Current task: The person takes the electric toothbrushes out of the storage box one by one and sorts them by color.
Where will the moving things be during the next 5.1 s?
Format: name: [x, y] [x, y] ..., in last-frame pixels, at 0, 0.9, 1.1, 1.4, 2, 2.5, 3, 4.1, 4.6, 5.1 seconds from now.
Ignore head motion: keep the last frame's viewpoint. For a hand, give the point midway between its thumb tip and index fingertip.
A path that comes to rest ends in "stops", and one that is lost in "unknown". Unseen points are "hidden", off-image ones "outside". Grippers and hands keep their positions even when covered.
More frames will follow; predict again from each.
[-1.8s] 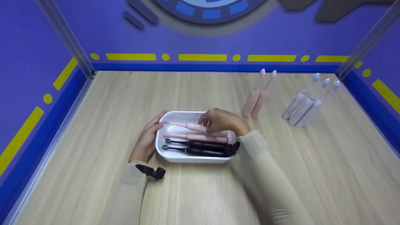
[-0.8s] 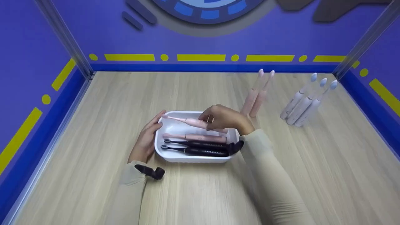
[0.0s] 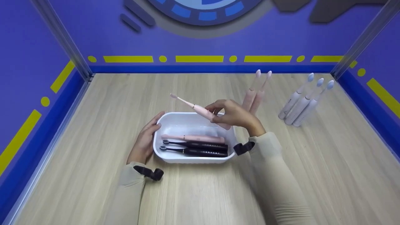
pink electric toothbrush: [204, 112] [220, 97] [227, 95] [236, 95] [245, 95] [257, 96] [264, 98] [267, 100] stops
right hand: [211, 118] [225, 105] [230, 103] [238, 103] [248, 103] [258, 105] [264, 106] [267, 108] stops

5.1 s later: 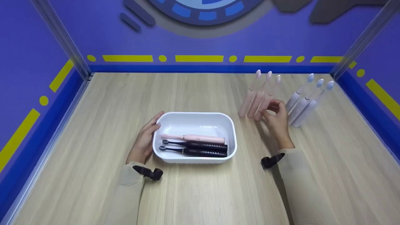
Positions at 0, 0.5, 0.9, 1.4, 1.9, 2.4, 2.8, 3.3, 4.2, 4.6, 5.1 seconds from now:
right hand: [266, 108] [266, 109] [265, 109] [266, 108] [268, 106] [272, 105] [271, 104] [256, 106] [218, 116] [210, 121] [200, 128]

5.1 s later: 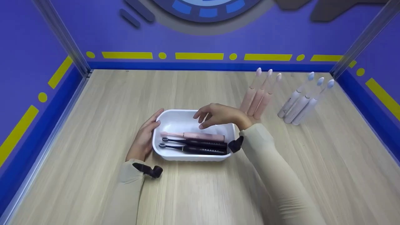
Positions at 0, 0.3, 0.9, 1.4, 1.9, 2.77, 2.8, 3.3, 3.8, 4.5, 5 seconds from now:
pink electric toothbrush: [195, 136] [195, 136] [195, 136] [194, 136] [193, 135] [194, 135] [194, 135] [194, 136] [194, 135] [194, 130] [196, 127]
right hand: [200, 126] [196, 129] [193, 135] [196, 139] [197, 139] [198, 140] [199, 140] [199, 139] [200, 138] [198, 133] [200, 130]

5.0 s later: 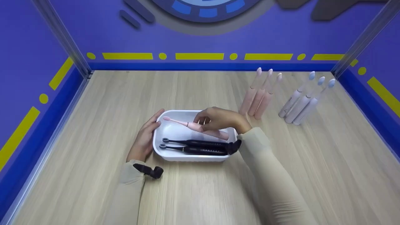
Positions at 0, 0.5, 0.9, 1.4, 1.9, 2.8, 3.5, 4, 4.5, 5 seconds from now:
pink electric toothbrush: [196, 127] [198, 123] [199, 121] [203, 117] [210, 111] [228, 98] [236, 95] [242, 96] [244, 99] [244, 102]
right hand: [200, 130] [201, 126] [203, 124] [206, 120] [212, 114] [231, 102] [239, 99] [245, 99] [247, 102] [247, 105]

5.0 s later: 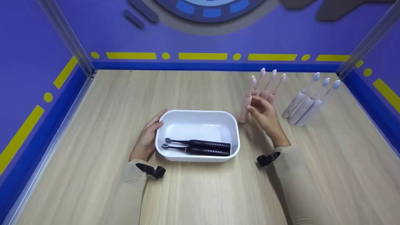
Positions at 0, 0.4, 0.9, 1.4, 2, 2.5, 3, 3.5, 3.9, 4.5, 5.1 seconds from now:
right hand: [250, 105] [250, 106] [250, 107] [250, 107] [252, 108] [253, 107] [257, 106] [262, 107] [264, 108] [252, 111] [225, 121]

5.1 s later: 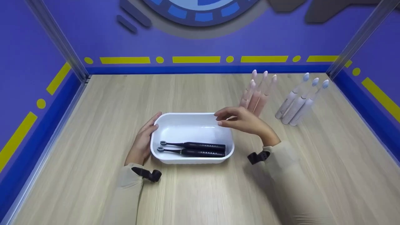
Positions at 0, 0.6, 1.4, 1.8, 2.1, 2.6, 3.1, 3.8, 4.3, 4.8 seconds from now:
black electric toothbrush: [194, 146] [194, 146] [194, 146] [194, 146] [194, 146] [194, 145] [194, 145] [194, 145] [193, 141] [193, 136]
right hand: [219, 122] [204, 127] [195, 139] [194, 142] [194, 146] [195, 148] [196, 149] [198, 149] [197, 145] [196, 140]

